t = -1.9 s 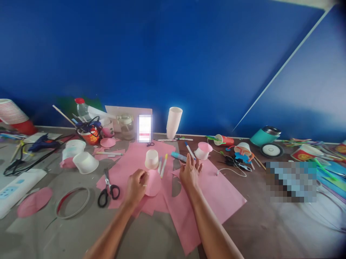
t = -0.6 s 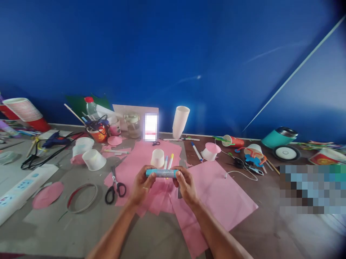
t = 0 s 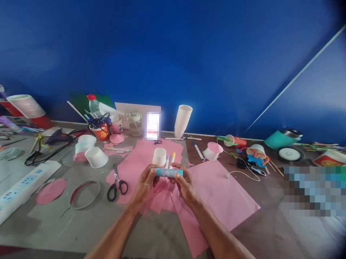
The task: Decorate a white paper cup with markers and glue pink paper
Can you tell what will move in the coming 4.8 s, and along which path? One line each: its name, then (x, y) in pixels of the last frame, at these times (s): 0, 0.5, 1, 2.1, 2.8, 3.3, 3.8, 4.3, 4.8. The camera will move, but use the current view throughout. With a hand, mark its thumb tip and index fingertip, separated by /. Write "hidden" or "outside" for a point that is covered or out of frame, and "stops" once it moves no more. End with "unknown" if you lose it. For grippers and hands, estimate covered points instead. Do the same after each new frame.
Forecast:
blue glue stick: (170, 173) (176, 171) (176, 171) (174, 173) (175, 173) stops
blue glue stick cap: (159, 172) (164, 176) (166, 178) (165, 180) (165, 179) (168, 178) (168, 177) (168, 178) (165, 179)
left hand: (156, 168)/(160, 171) (164, 175)/(168, 173) (172, 182)/(168, 176) (169, 179)/(170, 179) (169, 179)/(170, 178) (163, 173)/(168, 183) (169, 182)/(168, 178) (170, 184)/(168, 178) (171, 182)/(171, 176)
right hand: (176, 172)/(171, 167) (183, 165)/(178, 167) (188, 163)/(181, 165) (186, 163)/(182, 175) unknown

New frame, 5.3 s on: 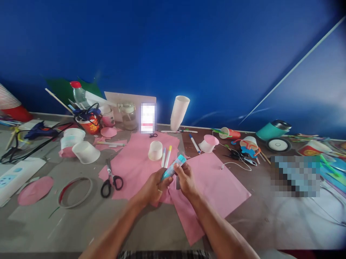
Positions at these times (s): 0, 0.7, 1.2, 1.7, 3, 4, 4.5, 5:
blue glue stick: (175, 166) (183, 156) (176, 163) (168, 168) (162, 165) (162, 166) (160, 164) (174, 157)
blue glue stick cap: (165, 175) (135, 163) (139, 167) (151, 172) (148, 171) (149, 171) (145, 170) (142, 166)
left hand: (173, 177)/(168, 182) (141, 162)/(142, 161) (144, 164)/(145, 168) (163, 171)/(162, 165) (156, 169)/(156, 163) (157, 169)/(157, 164) (156, 167)/(155, 163) (152, 162)/(149, 154)
right hand: (176, 162)/(178, 169) (181, 159)/(180, 153) (182, 162)/(173, 160) (177, 168)/(164, 164) (172, 163)/(169, 165) (172, 164)/(169, 165) (173, 167)/(164, 163) (182, 158)/(180, 164)

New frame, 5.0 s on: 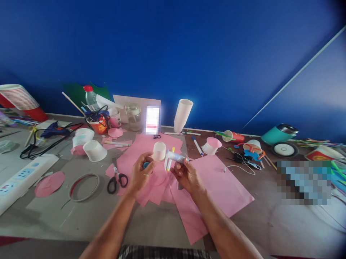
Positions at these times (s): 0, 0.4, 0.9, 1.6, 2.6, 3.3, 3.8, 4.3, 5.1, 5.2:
blue glue stick: (176, 158) (181, 155) (179, 157) (181, 156) (173, 158) (175, 168) (174, 167) (167, 170) (160, 169) (159, 170)
blue glue stick cap: (146, 165) (151, 176) hidden hidden hidden hidden hidden (140, 172) (144, 174) (143, 174)
left hand: (155, 161)/(153, 154) (159, 174)/(159, 173) (149, 198)/(158, 191) (165, 206)/(173, 202) (168, 203)/(171, 191) (152, 189)/(156, 191) unknown
right hand: (184, 159)/(182, 165) (188, 155)/(185, 163) (186, 156)/(184, 162) (188, 155)/(185, 160) (179, 158)/(178, 156) (179, 162)/(173, 165) (178, 162)/(173, 165) (172, 168)/(167, 166) (173, 163)/(172, 175) (171, 165)/(171, 175)

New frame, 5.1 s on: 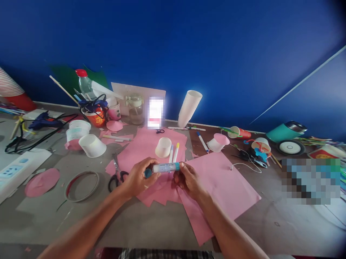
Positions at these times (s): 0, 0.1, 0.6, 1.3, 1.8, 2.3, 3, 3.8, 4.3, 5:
blue glue stick: (167, 168) (165, 168) (166, 169) (166, 171) (166, 172) (165, 172) (165, 170) (178, 162) (172, 171) (167, 175)
left hand: (157, 172)/(158, 167) (157, 172)/(158, 167) (156, 173)/(157, 168) (157, 174)/(158, 170) (157, 175)/(157, 171) (156, 175)/(157, 171) (156, 174)/(156, 170) (158, 181)/(161, 168) (151, 179)/(161, 169) (153, 178)/(163, 169)
right hand: (181, 161)/(178, 173) (178, 163)/(177, 173) (181, 162)/(175, 172) (177, 166)/(175, 176) (176, 170)/(174, 172) (177, 165)/(175, 177) (178, 168)/(172, 173) (184, 166)/(178, 162) (172, 173)/(172, 169) (169, 179)/(166, 172)

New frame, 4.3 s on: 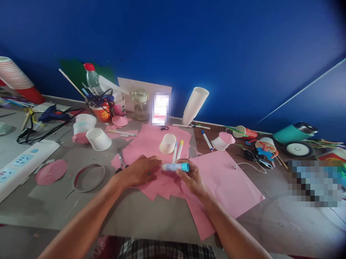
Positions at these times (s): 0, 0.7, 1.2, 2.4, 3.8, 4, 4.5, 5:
blue glue stick: (176, 167) (171, 171) (174, 173) (178, 173) (178, 170) (178, 172) (181, 169) (180, 176)
right hand: (176, 169)/(176, 165) (173, 174)/(169, 168) (174, 177)/(171, 171) (177, 175)/(175, 171) (178, 172)/(176, 169) (177, 173)/(175, 171) (180, 172)/(179, 169) (180, 177)/(178, 174)

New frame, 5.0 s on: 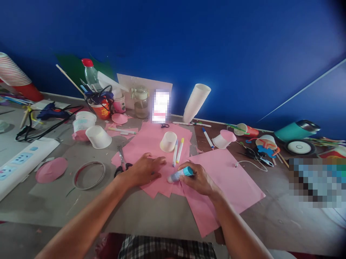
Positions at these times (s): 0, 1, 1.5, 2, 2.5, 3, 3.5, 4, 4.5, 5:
blue glue stick: (181, 174) (178, 171) (179, 169) (178, 167) (179, 166) (181, 165) (178, 167) (178, 166) (182, 165) (183, 165)
right hand: (180, 175)/(179, 172) (177, 173)/(175, 170) (178, 170)/(177, 167) (179, 168)/(178, 165) (180, 167)/(179, 164) (181, 166)/(180, 163) (177, 169)/(176, 166) (178, 169)/(177, 165) (183, 167)/(181, 164) (184, 167)/(182, 164)

